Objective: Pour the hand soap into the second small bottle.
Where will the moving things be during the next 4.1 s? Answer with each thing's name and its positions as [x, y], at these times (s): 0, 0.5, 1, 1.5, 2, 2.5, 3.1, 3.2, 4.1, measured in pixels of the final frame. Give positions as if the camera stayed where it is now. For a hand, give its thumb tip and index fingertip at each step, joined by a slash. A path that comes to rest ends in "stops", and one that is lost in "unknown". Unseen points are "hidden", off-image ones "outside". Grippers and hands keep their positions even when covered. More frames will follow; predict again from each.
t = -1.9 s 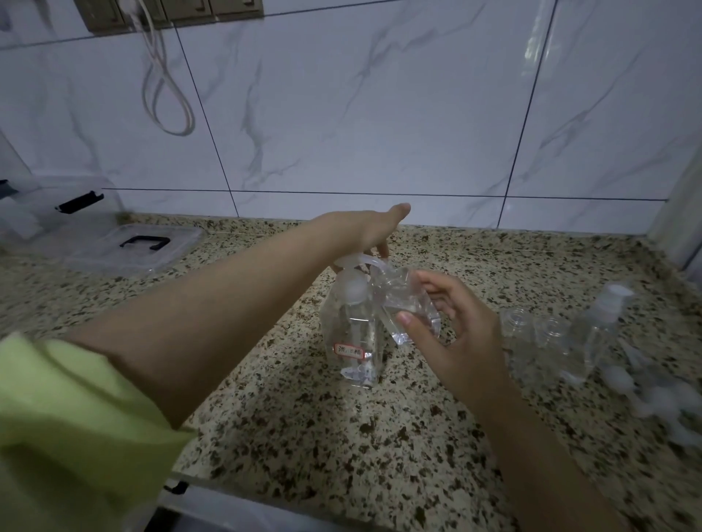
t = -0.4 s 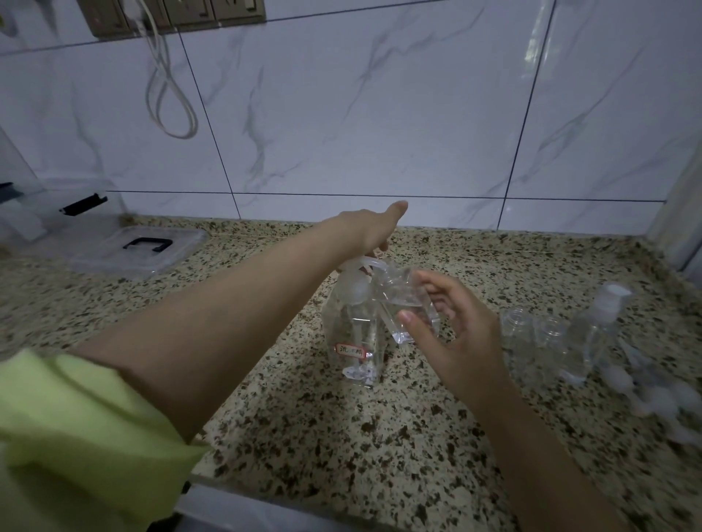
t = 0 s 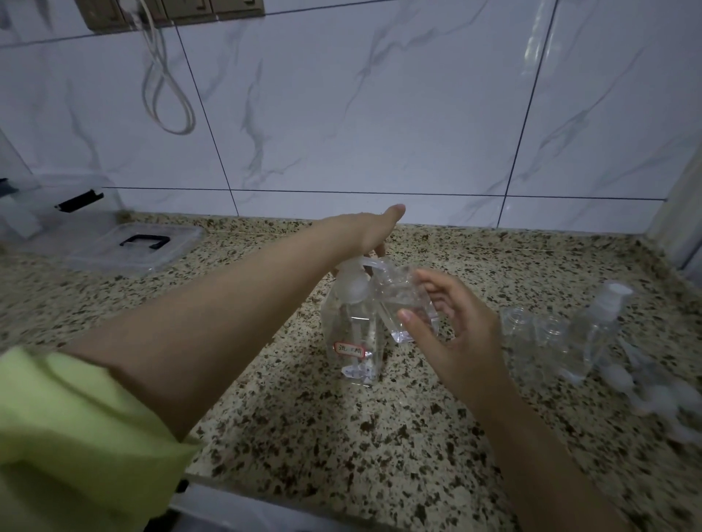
left hand: [402, 200]/[387, 254] [405, 196]/[388, 253] [401, 201]/[389, 256] [400, 192]/[387, 248] [403, 200]/[385, 253] [403, 186]/[387, 246] [403, 196]/[384, 254] [404, 199]/[384, 255] [404, 193]/[385, 250]

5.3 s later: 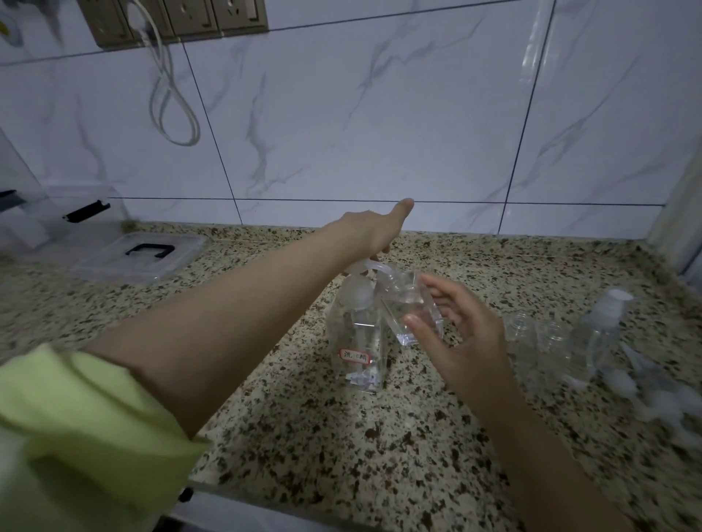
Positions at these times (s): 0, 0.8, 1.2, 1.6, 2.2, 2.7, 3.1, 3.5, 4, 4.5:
left hand: [410, 197]/[389, 254] [405, 203]/[386, 252] [404, 205]/[382, 248] [405, 207]/[382, 251] [407, 210]/[387, 252] [405, 211]/[385, 248] [403, 213]/[384, 259] [403, 214]/[384, 260] [396, 206]/[378, 246] [403, 206]/[383, 244]
right hand: [408, 319]/[422, 274] [409, 319]/[421, 275] [407, 318]/[418, 275] [409, 319]/[420, 276] [410, 320]/[421, 274] [409, 320]/[419, 275] [408, 320]/[420, 275] [409, 321]/[420, 276] [412, 322]/[422, 280] [408, 327]/[425, 291]

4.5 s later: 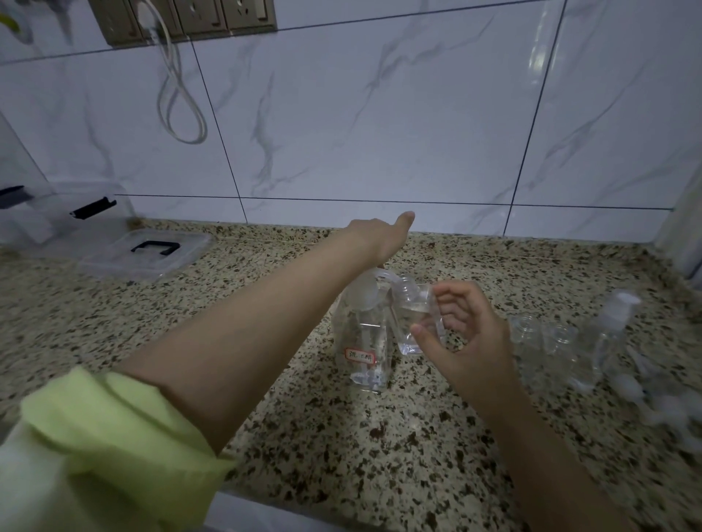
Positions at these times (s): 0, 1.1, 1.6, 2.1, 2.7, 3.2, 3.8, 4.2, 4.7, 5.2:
small clear plastic bottle: [417, 318] [418, 320] [419, 321] [418, 319] [418, 319] [417, 318] [418, 318] [417, 318] [431, 310] [450, 310]
left hand: [410, 206]/[389, 244] [403, 205]/[388, 241] [402, 207]/[386, 243] [406, 205]/[387, 236] [405, 207]/[388, 241] [405, 205]/[387, 241] [405, 205]/[386, 231] [409, 206]/[389, 235] [405, 191]/[409, 234] [393, 179]/[407, 186]
right hand: [415, 328]/[432, 292] [415, 326]/[431, 290] [415, 326]/[432, 291] [414, 325]/[432, 289] [413, 326]/[431, 289] [414, 325]/[431, 288] [412, 326]/[433, 287] [414, 324]/[430, 285] [425, 322]/[444, 292] [447, 319]/[468, 298]

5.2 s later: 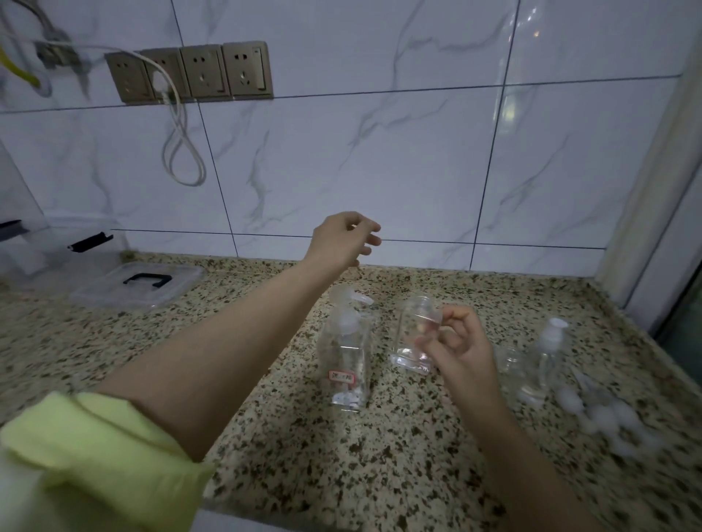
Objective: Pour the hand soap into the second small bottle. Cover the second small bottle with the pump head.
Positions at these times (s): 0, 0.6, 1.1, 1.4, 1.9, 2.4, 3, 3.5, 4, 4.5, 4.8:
small clear plastic bottle: [417, 333] [447, 389] [481, 429] [483, 428] [482, 431] [481, 431] [480, 429] [472, 422] stops
small white pump head with tube: hidden hidden hidden hidden [582, 401] [578, 396] [621, 407] [596, 369] [556, 358] [480, 384] [481, 383]
left hand: [369, 224]/[380, 229] [409, 278]/[426, 264] [455, 454]/[456, 407] [479, 463]/[458, 395] [512, 470]/[475, 435] [511, 469]/[476, 433] [505, 466]/[474, 426] [495, 455]/[466, 411] [494, 454]/[465, 412] [491, 453]/[463, 411] [491, 452]/[464, 405]
right hand: [414, 342]/[431, 323] [442, 394]/[467, 375] [466, 443]/[501, 426] [481, 457]/[512, 423] [572, 404]/[581, 379] [562, 394]/[586, 366] [587, 403]/[607, 393] [571, 372]/[592, 359] [531, 367]/[556, 344] [478, 398]/[531, 328] [463, 396]/[502, 331]

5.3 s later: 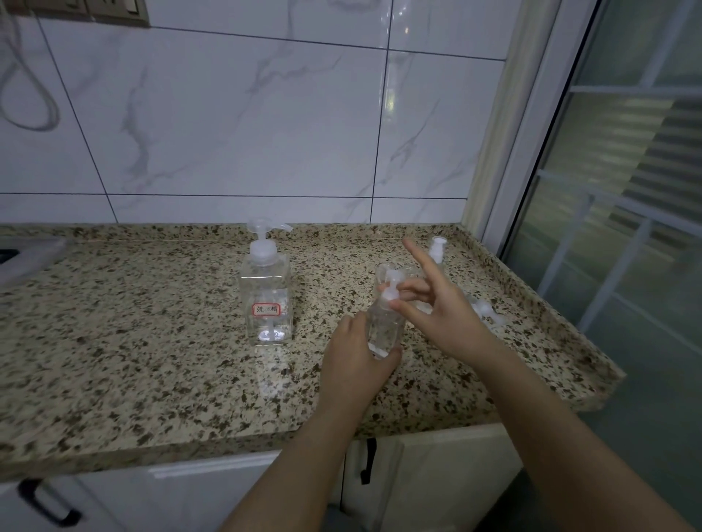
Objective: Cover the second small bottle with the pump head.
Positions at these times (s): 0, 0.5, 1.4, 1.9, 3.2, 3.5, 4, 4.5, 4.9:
small clear plastic bottle: [385, 328] [385, 328] [387, 327] [387, 327] [399, 332] [455, 328] [458, 294] [451, 285] [449, 284]
small white pump head with tube: [392, 289] [392, 288] [392, 290] [393, 291] [406, 295] [465, 290] [466, 261] [455, 253] [455, 253]
left hand: [400, 343]/[376, 312] [401, 343]/[377, 316] [403, 344]/[382, 319] [402, 344]/[380, 318] [411, 345]/[395, 322] [444, 346]/[423, 307] [407, 333]/[406, 318] [400, 332]/[401, 314] [384, 325]/[379, 305]
right hand: [390, 303]/[408, 237] [369, 304]/[388, 256] [399, 301]/[405, 273] [383, 307]/[384, 284] [388, 328]/[398, 306] [445, 320]/[457, 310] [445, 289]/[468, 276] [443, 290]/[450, 267] [406, 290]/[399, 257]

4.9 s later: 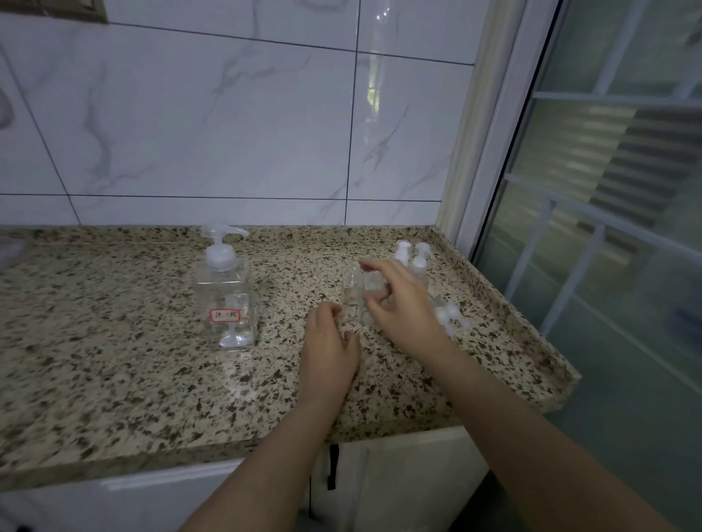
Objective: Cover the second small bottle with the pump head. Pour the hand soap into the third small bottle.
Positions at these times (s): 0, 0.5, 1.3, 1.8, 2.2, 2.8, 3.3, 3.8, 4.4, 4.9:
small clear plastic bottle: [353, 292] [348, 301] [346, 311] [338, 315] [301, 300] [269, 271] [269, 257] [270, 261] stops
left hand: [347, 330]/[343, 309] [345, 328]/[330, 298] [352, 322]/[338, 303] [312, 326]/[314, 287] [252, 266]/[261, 245] [178, 198]/[197, 202] [249, 191]/[247, 191] [253, 206]/[249, 222] stops
right hand: [368, 294]/[361, 262] [348, 292]/[342, 267] [349, 322]/[356, 276] [336, 317]/[345, 299] [294, 296]/[303, 275] [256, 269]/[264, 247] [253, 256]/[259, 237] [257, 260]/[263, 233] stops

